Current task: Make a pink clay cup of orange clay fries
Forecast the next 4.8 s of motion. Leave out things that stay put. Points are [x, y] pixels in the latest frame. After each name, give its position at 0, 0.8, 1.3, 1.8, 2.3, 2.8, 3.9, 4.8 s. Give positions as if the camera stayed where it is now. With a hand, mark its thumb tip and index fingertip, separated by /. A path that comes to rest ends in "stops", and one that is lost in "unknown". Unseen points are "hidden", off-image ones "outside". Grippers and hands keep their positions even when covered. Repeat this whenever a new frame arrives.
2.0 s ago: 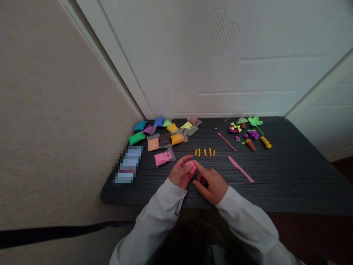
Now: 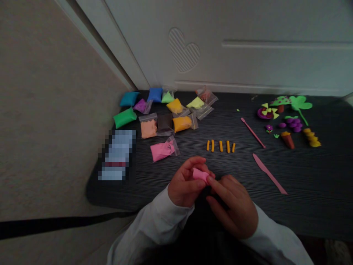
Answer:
pink clay cup: [201, 175] [213, 184] [223, 190] [222, 188] [220, 180] [220, 179] [222, 175] [222, 177]
left hand: [206, 185]/[203, 161] [218, 194]/[211, 159] [213, 194]/[214, 173] [214, 195]/[212, 170] [217, 194]/[209, 163] [220, 196]/[210, 173] [215, 188]/[218, 179] [217, 185]/[213, 167]
right hand: [212, 202]/[207, 179] [225, 197]/[222, 186] [227, 197]/[224, 184] [225, 193]/[222, 180] [226, 193]/[227, 175] [226, 192]/[225, 181] [226, 188]/[223, 182] [228, 190]/[224, 183]

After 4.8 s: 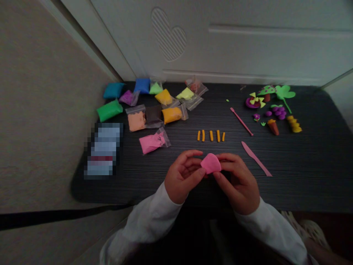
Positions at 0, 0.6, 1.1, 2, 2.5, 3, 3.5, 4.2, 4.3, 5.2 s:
pink clay cup: [211, 163] [208, 164] [209, 164] [212, 170] [216, 191] [218, 198] [223, 203] [223, 201] [223, 201] [211, 170]
left hand: [206, 171]/[203, 154] [206, 172]/[201, 155] [201, 167]/[201, 155] [203, 173]/[201, 162] [204, 187]/[211, 156] [207, 192]/[213, 159] [211, 197]/[218, 161] [211, 198]/[219, 162] [211, 197]/[219, 161] [209, 177]/[210, 154]
right hand: [217, 176]/[213, 169] [215, 176]/[212, 168] [215, 175]/[211, 168] [209, 183]/[210, 162] [210, 195]/[207, 182] [210, 195]/[206, 183] [210, 200]/[208, 189] [212, 199]/[213, 188] [211, 199]/[212, 187] [217, 173]/[217, 167]

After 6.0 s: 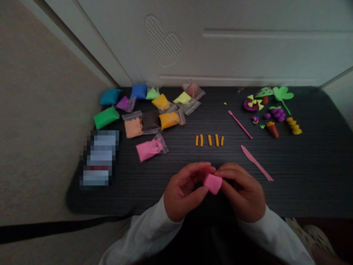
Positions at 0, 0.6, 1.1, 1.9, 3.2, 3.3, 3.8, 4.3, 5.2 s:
pink clay cup: [213, 183] [209, 173] [211, 171] [214, 171] [211, 168] [211, 168] [209, 167] [198, 160] [199, 161]
left hand: [209, 190]/[209, 165] [204, 180]/[201, 162] [208, 184]/[204, 164] [207, 183]/[204, 165] [208, 179]/[208, 165] [209, 179]/[208, 165] [210, 178]/[205, 163] [200, 168]/[197, 155] [201, 170]/[198, 157]
right hand: [218, 182]/[214, 177] [212, 190]/[213, 179] [217, 184]/[216, 178] [219, 183]/[216, 174] [214, 180]/[213, 172] [215, 179]/[213, 173] [215, 179]/[216, 171] [235, 157]/[230, 151] [217, 136]/[217, 135]

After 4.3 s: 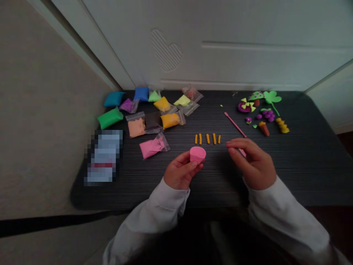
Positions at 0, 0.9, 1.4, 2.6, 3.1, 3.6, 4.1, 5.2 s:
pink clay cup: [197, 155] [198, 156] [202, 157] [207, 164] [208, 167] [206, 163] [203, 160] [201, 161]
left hand: [199, 162]/[196, 151] [200, 164]/[197, 152] [204, 167]/[201, 153] [208, 172]/[208, 159] [209, 174]/[210, 163] [208, 172]/[207, 158] [205, 169]/[202, 156] [198, 165]/[196, 156]
right hand: [230, 152]/[226, 146] [213, 135]/[214, 134] [205, 152]/[203, 152] [202, 158]/[201, 161] [203, 161]/[201, 162] [204, 157]/[202, 157] [204, 155]/[203, 155] [206, 156]/[203, 153]

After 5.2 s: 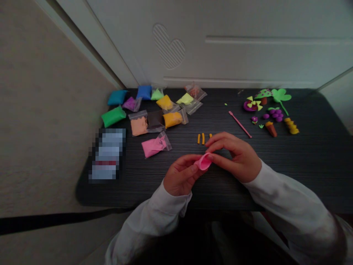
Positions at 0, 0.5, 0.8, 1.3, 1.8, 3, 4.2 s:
pink clay cup: [204, 163] [203, 163] [204, 164] [191, 149] [190, 148] [203, 158] [196, 153]
orange clay fry: [204, 138] [204, 138] [204, 138] [204, 138] [203, 142] [205, 154] [194, 145]
left hand: [201, 167]/[199, 157] [201, 170]/[197, 158] [203, 172]/[198, 160] [183, 152]/[185, 151] [183, 153]/[186, 149] [197, 159]/[200, 153] [190, 156]/[194, 150]
right hand: [209, 158]/[206, 154] [210, 159]/[206, 156] [210, 159]/[207, 157] [211, 137]/[211, 130] [205, 138]/[205, 136] [206, 150]/[205, 146] [221, 137]/[218, 133]

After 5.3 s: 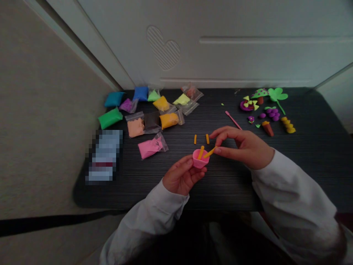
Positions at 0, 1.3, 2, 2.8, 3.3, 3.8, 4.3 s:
pink clay cup: [201, 159] [201, 161] [202, 162] [202, 163] [201, 165] stops
orange clay fry: [201, 152] [201, 153] [201, 154] [198, 155] [197, 161] stops
orange clay fry: [210, 153] [206, 155] [205, 154] [204, 154] [205, 157] [205, 161] [204, 162]
left hand: [193, 160]/[199, 155] [194, 161]/[201, 156] [195, 163]/[201, 156] [195, 163]/[201, 156] [196, 169]/[201, 158] stops
right hand: [216, 153]/[216, 149] [210, 154]/[209, 149] [208, 155]/[206, 149] [207, 156]/[205, 149] [209, 159]/[208, 153] [208, 164]/[206, 157] [207, 165]/[204, 159]

